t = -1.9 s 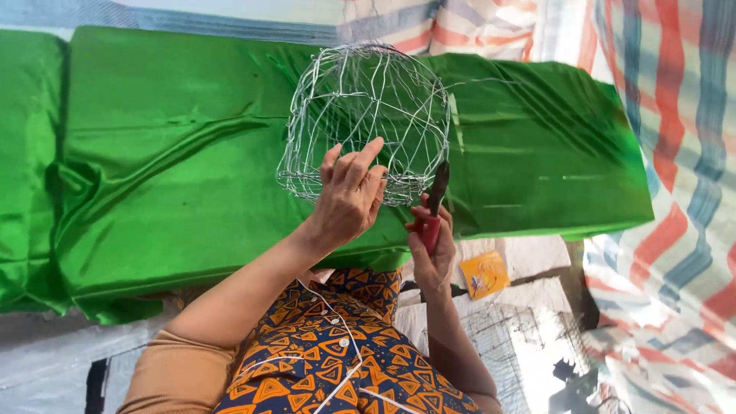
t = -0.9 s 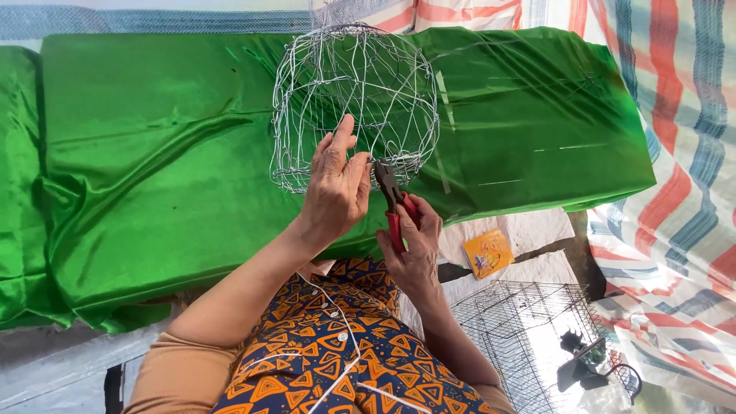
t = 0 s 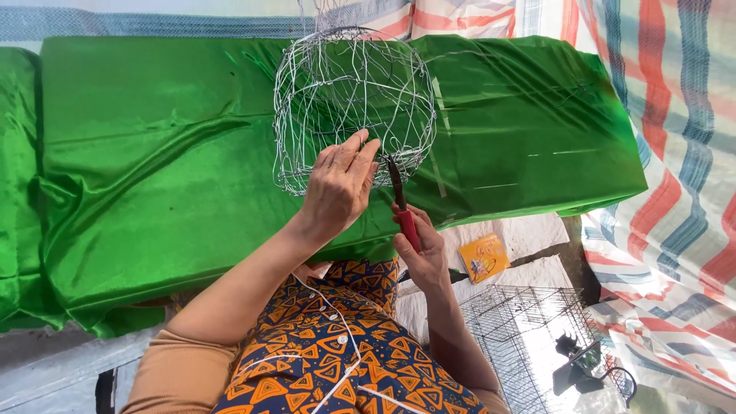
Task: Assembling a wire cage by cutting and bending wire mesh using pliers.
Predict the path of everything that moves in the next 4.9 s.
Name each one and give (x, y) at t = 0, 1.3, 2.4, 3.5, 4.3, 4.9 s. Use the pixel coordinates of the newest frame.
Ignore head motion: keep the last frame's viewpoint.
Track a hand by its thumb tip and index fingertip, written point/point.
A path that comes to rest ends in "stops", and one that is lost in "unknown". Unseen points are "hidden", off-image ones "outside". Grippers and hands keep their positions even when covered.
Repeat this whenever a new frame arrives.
round silver wire cage: (354, 113) (359, 115) (371, 111) (370, 107) stops
red-handled pliers: (403, 208) (396, 206) (416, 137) (418, 134) (410, 138) (409, 138)
left hand: (377, 160)/(378, 143) (375, 168)/(375, 156) (385, 142)/(384, 135) (381, 110)/(385, 107) (367, 113)/(374, 116) (370, 115)/(379, 96)
right hand: (392, 235)/(393, 214) (376, 228)/(381, 219) (390, 158)/(405, 147) (398, 155)/(399, 158) (389, 158)/(393, 159) (388, 159)/(392, 159)

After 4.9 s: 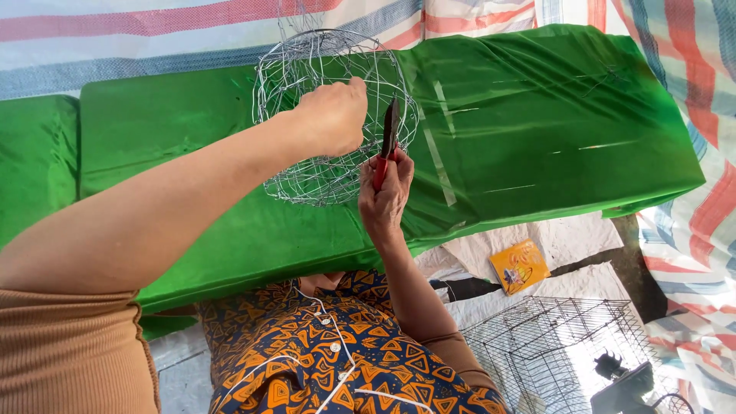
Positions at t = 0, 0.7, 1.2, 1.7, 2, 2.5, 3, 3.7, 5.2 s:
round silver wire cage: (336, 117) (332, 118) (333, 119) (328, 123) (321, 128) (314, 123) (304, 122) (298, 130) (294, 136)
red-handled pliers: (386, 146) (403, 135) (401, 128) (402, 143) (391, 148) (370, 125) (352, 113) (337, 111) (376, 195)
left hand: (338, 126)/(349, 107) (349, 125)/(356, 110) (346, 132)/(351, 110) (360, 136)/(358, 100) (342, 140)/(352, 101) (343, 158)/(336, 162) (340, 163)/(336, 171) (342, 166)/(337, 171) (325, 171)/(324, 177)
right hand: (367, 168)/(371, 168) (367, 156)/(379, 153) (376, 151)/(381, 155) (373, 161)/(376, 157) (367, 164)/(371, 154) (365, 151)/(367, 150) (344, 150)/(347, 146) (329, 155)/(338, 159) (366, 232)/(381, 198)

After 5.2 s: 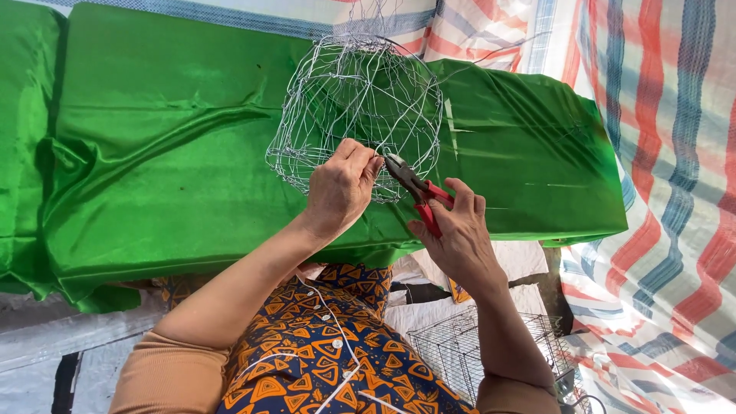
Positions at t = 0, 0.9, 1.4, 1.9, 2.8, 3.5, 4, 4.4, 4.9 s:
round silver wire cage: (357, 120) (362, 120) (364, 120) (366, 121) (373, 122) stops
red-handled pliers: (420, 191) (426, 198) (427, 195) (433, 189) (442, 191) (447, 197) (435, 189) (438, 193) (431, 184)
left hand: (381, 159)/(374, 165) (391, 168)/(385, 170) (395, 171)/(392, 165) (391, 169)/(388, 165) (403, 168)/(399, 163) (397, 174)/(406, 156) (399, 168)/(408, 151) (394, 172)/(416, 143) (401, 163)/(410, 135)
right hand: (406, 224)/(421, 195) (424, 231)/(429, 193) (429, 233)/(439, 182) (438, 220)/(456, 160) (448, 222)/(446, 191) (447, 229)/(447, 194) (432, 205)/(451, 176) (433, 215)/(444, 178) (425, 220)/(440, 191)

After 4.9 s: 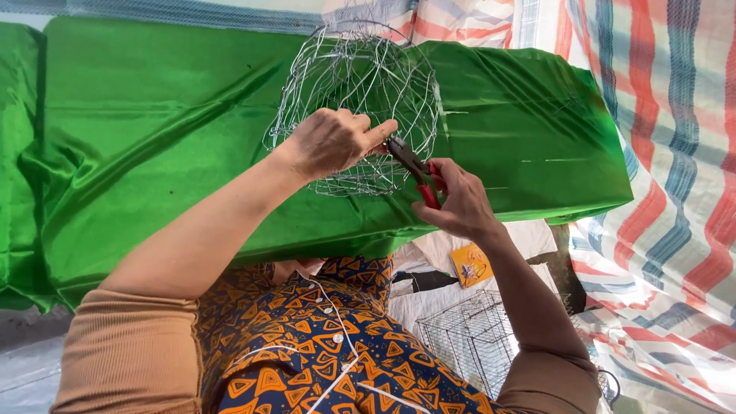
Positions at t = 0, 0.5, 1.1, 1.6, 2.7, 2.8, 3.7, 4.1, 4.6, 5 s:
red-handled pliers: (417, 170) (426, 170) (427, 169) (435, 154) (429, 222) (430, 218) (435, 191) (438, 188) (434, 184) (432, 198)
left hand: (384, 151)/(391, 121) (386, 145)/(402, 119) (392, 158)/(399, 123) (395, 146)/(392, 117) (380, 155)/(386, 126) (378, 158)/(383, 129) (376, 160)/(385, 128) (375, 162)/(385, 128) (368, 162)/(379, 131) (368, 161)/(380, 130)
right hand: (414, 207)/(427, 176) (432, 177)/(448, 166) (432, 176)/(449, 163) (444, 149)/(458, 148) (439, 246)/(400, 220) (442, 240)/(397, 216) (455, 208)/(400, 197) (461, 201)/(404, 196) (430, 196)/(418, 205) (429, 207)/(424, 196)

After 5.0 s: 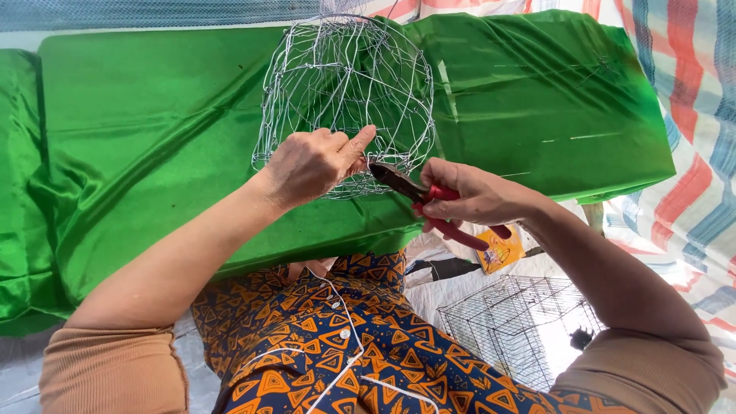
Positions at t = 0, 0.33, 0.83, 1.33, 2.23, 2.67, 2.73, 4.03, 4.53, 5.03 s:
red-handled pliers: (430, 201) (434, 200) (431, 192) (420, 191) (421, 174) (423, 175) (421, 180) (423, 197) (429, 216) (426, 165)
left hand: (362, 163)/(371, 130) (364, 163)/(372, 131) (365, 164)/(371, 130) (362, 160)/(373, 123) (374, 162)/(390, 116) (373, 157)/(386, 115) (372, 156)/(384, 115) (372, 161)/(380, 123) (370, 168)/(370, 118) (350, 160)/(360, 135)
right hand: (427, 212)/(422, 200) (437, 214)/(424, 206) (441, 200)/(416, 198) (420, 214)/(393, 188) (445, 194)/(435, 172) (438, 208)/(435, 170) (427, 223)/(420, 180) (429, 236)/(423, 199) (443, 201)/(442, 189) (441, 171)/(441, 160)

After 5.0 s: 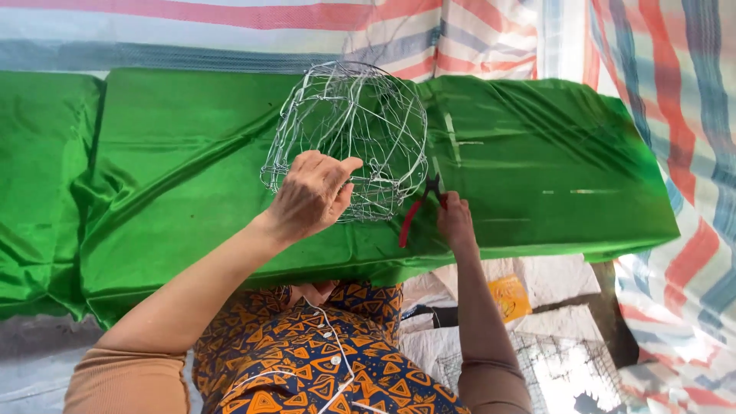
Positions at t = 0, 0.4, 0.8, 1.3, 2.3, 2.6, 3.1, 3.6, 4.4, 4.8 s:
round silver wire cage: (348, 143) (349, 142) (350, 139) (344, 135) (323, 120) (324, 121) (329, 121) stops
red-handled pliers: (427, 204) (417, 211) (416, 212) (407, 212) (431, 214) (418, 217) (356, 208) (357, 216) (356, 211) (358, 207)
left hand: (349, 186)/(359, 164) (354, 188)/(351, 162) (352, 187)/(356, 163) (353, 183)/(358, 163) (321, 148)/(323, 141) (320, 145)/(321, 141) (326, 147)/(330, 143) (341, 148)/(345, 141) (340, 152)/(344, 148) (345, 156)/(345, 154)
right hand: (440, 210)/(442, 200) (402, 218)/(435, 198) (395, 226)/(432, 200) (389, 223)/(416, 220) (448, 235)/(437, 218) (420, 248)/(407, 216) (358, 231)/(354, 229) (358, 235)/(357, 236) (358, 229)/(352, 221) (343, 230)/(364, 193)

